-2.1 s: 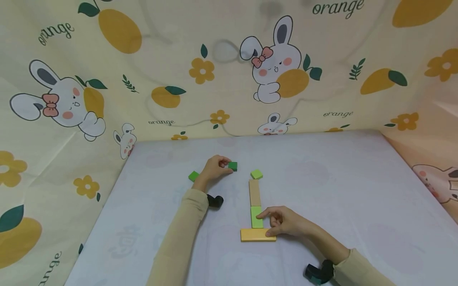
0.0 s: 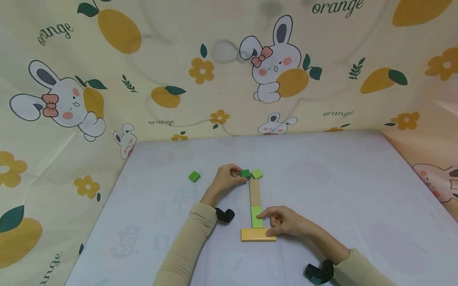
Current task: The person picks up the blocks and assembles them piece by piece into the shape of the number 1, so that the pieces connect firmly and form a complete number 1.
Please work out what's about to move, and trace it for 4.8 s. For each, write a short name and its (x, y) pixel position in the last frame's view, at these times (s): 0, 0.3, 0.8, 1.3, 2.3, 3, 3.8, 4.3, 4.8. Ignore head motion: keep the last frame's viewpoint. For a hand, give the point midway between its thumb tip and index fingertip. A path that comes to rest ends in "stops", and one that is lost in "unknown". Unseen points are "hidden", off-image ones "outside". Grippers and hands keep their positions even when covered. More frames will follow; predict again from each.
left hand: (248, 176) (249, 176) (250, 177) (250, 176) (250, 175) (239, 174) (211, 173) (201, 175) (198, 177)

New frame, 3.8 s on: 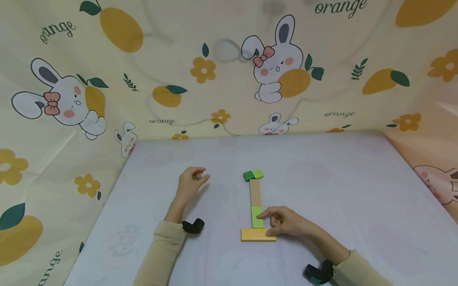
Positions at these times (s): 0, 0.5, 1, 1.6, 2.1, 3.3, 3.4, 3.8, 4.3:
bright green square block: (195, 175) (195, 175) (195, 176) (195, 175) (200, 174) (221, 173) (223, 174) (228, 175) (233, 176)
left hand: (212, 173) (202, 175) (199, 176) (199, 177) (203, 175) (226, 175) (228, 175) (233, 176) (238, 178)

